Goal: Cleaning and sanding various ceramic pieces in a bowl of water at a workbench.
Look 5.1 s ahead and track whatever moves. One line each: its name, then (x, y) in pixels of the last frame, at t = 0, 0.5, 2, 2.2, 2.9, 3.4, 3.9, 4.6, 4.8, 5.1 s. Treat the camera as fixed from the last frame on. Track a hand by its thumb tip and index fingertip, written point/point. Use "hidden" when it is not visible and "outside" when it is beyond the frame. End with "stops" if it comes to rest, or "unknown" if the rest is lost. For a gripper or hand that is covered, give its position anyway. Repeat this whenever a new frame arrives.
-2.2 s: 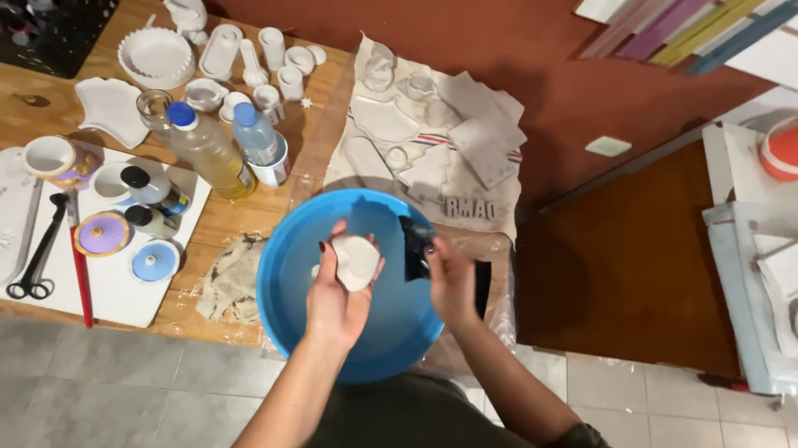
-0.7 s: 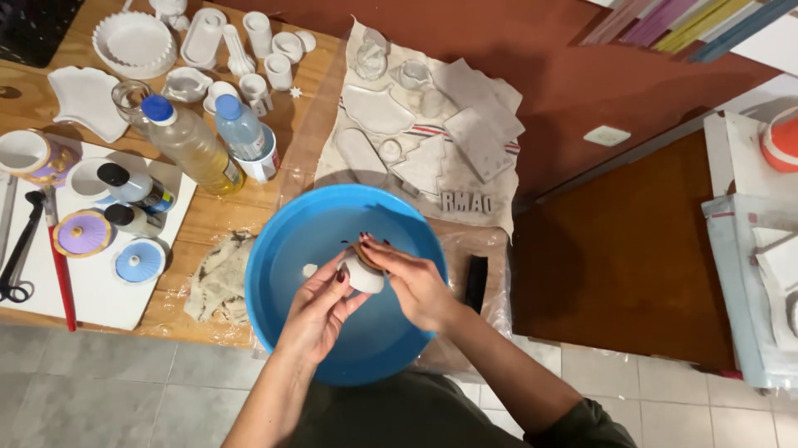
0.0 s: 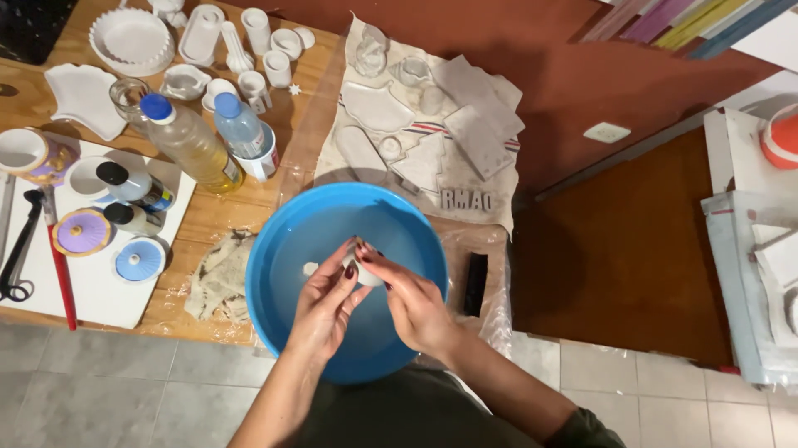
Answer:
white heart-shaped ceramic dish: (365, 269) (371, 282) (359, 279) (360, 283) (345, 271) (350, 273) (349, 271) (386, 269) (387, 266) (376, 260)
black sandpaper sheet with brown back: (363, 253) (375, 257) (388, 257) (376, 272) (360, 283) (369, 286) (361, 286) (472, 282) (460, 289) (459, 281)
left hand: (350, 274)/(354, 246) (351, 285)/(361, 254) (328, 253)/(372, 264) (325, 252)/(369, 266) (321, 252)/(361, 263) (324, 255)/(365, 264) (330, 260)/(365, 269) (400, 272)/(378, 257) (396, 278)/(385, 259) (378, 276)/(383, 258)
right hand: (397, 292)/(371, 271) (409, 287)/(381, 264) (409, 294)/(392, 276) (403, 298)/(391, 275) (391, 304)/(385, 278) (393, 309)/(388, 280) (389, 304)/(376, 277) (488, 271)/(487, 243) (479, 274)/(492, 247) (447, 268)/(452, 242)

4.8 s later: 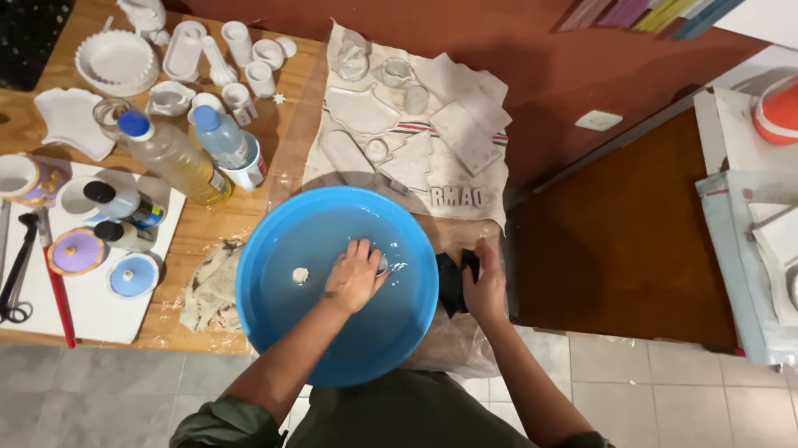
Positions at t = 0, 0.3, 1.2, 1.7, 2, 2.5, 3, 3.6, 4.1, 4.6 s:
white heart-shaped ceramic dish: (378, 264) (368, 259) (363, 258) (360, 258) (368, 267) (362, 278) (335, 308) stops
white tree-shaped ceramic tray: (409, 162) (409, 162) (409, 162) (409, 162) (409, 162) (409, 162) (418, 155) (454, 146) (446, 151) (446, 154)
left hand: (387, 275)/(376, 257) (371, 274)/(375, 256) (349, 257)/(355, 257) (347, 252)/(360, 251) (354, 262)/(356, 259) (344, 273)/(356, 271) (329, 306)/(331, 303) (329, 311)/(332, 311) stops
right hand: (470, 268)/(482, 239) (434, 263)/(437, 236) (357, 292)/(353, 254) (359, 275)/(361, 240) (366, 284)/(368, 247) (367, 282)/(368, 244) (389, 183)/(399, 176) (449, 150)/(456, 148) (471, 146)/(471, 138) (464, 147)/(477, 145)

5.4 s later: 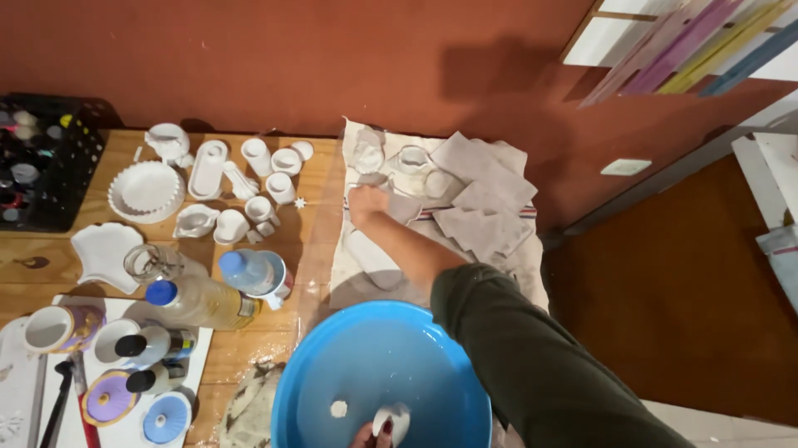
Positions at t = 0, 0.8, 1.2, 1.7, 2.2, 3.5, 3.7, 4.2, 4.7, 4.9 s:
white heart-shaped ceramic dish: (391, 422) (387, 423) (386, 424) (405, 427) (389, 440) (403, 427) (406, 427) (417, 428) (407, 378) (402, 376)
white scalloped leaf-shaped ceramic tray: (389, 204) (462, 235) (460, 240) (476, 236) stops
white oval ceramic tray: (373, 259) (373, 259) (373, 259) (373, 259) (372, 262) (426, 263) (427, 263) (438, 269) stops
left hand: (387, 423)/(388, 420) (382, 422)/(384, 420) (382, 424)/(384, 418) (405, 437)/(399, 419) (389, 444)/(386, 432) (404, 440)/(397, 426) (405, 444)/(404, 426) (415, 437)/(415, 416) (378, 383)/(397, 375) (378, 360)/(403, 353)
right hand: (356, 205)/(358, 201) (494, 234)/(494, 229) (492, 241)/(491, 239) (437, 254)/(443, 244) (352, 267)/(351, 246) (450, 256)/(460, 249) (450, 256)/(461, 247) (452, 418)/(431, 401) (426, 396)/(412, 379) (418, 398)/(403, 372)

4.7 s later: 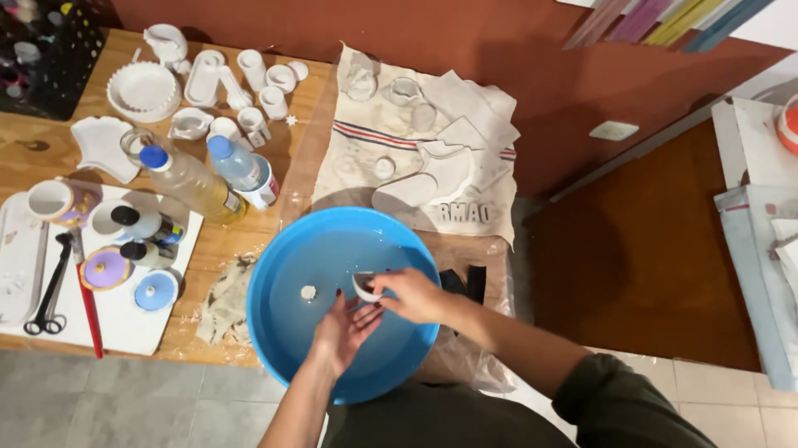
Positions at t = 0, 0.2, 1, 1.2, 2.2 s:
left hand: (341, 291)/(360, 289) (346, 282)/(370, 279) (363, 292)/(365, 279) (358, 291)/(365, 284) (371, 298)/(354, 270)
right hand: (381, 303)/(371, 288) (376, 311)/(366, 287) (378, 306)/(370, 288) (379, 309)/(374, 285) (381, 289)/(380, 264)

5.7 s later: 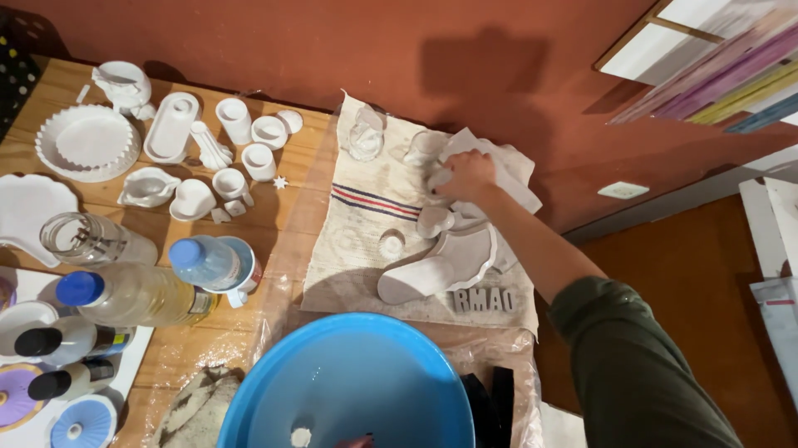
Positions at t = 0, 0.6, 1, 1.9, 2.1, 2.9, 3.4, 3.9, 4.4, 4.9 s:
black sandpaper sheet with brown back: (476, 406) (476, 406) (476, 406) (476, 406) (476, 406) (504, 394) (479, 390) (444, 410) (412, 398) (365, 393)
tiny round white ceramic pot: (391, 244) (400, 221) (422, 190) (461, 210) stops
white fluted ceramic vase: (301, 437) (301, 437) (301, 437) (301, 437) (299, 424) outside outside outside outside outside
right hand: (438, 195)/(445, 171) (400, 239)/(399, 217) (417, 200)/(425, 178) (550, 398)/(554, 380) (554, 406)/(555, 391) (512, 396)/(519, 394) (496, 403)/(493, 388) (461, 420)/(457, 401) (447, 426)/(451, 405) outside/(436, 427)

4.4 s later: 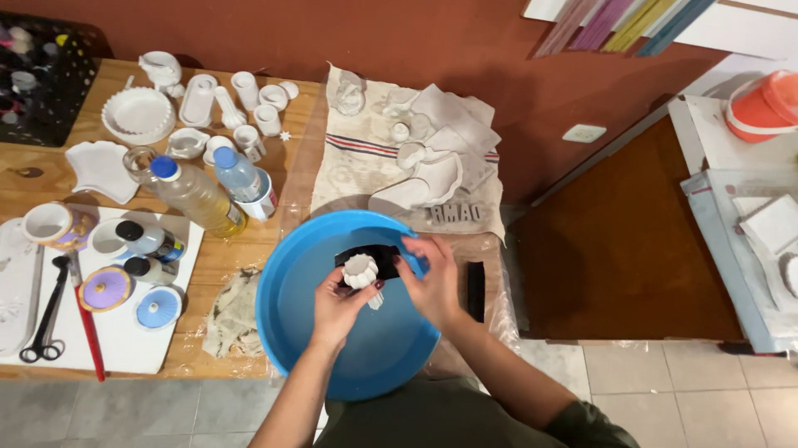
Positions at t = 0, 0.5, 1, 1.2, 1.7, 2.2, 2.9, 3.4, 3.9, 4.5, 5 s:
black sandpaper sheet with brown back: (374, 260) (340, 262) (340, 265) (344, 258) (344, 257) (343, 264) (342, 261) (343, 264) (348, 267) (353, 269) (344, 271)
white fluted ceramic vase: (363, 275) (382, 269) (364, 290) (361, 281) (358, 281) (368, 273) (365, 275) (357, 273) (361, 287) (364, 296) (369, 279)
left hand: (377, 287)/(369, 266) (353, 273)/(348, 264) (338, 264)/(346, 256) (337, 266)/(346, 260) (338, 268)/(349, 268) (337, 270)/(347, 264) (338, 270)/(349, 263) (339, 267)/(350, 276) (344, 269)/(356, 271) (345, 268)/(355, 274) (340, 269)/(355, 259)
right hand: (397, 266)/(398, 252) (390, 286)/(391, 273) (377, 298)/(375, 271) (375, 291)/(375, 266) (370, 288)/(368, 266) (371, 281)/(371, 266) (368, 285)/(369, 274) (380, 278)/(365, 260) (376, 291)/(364, 272) (383, 297)/(370, 279) (373, 271)/(376, 281)

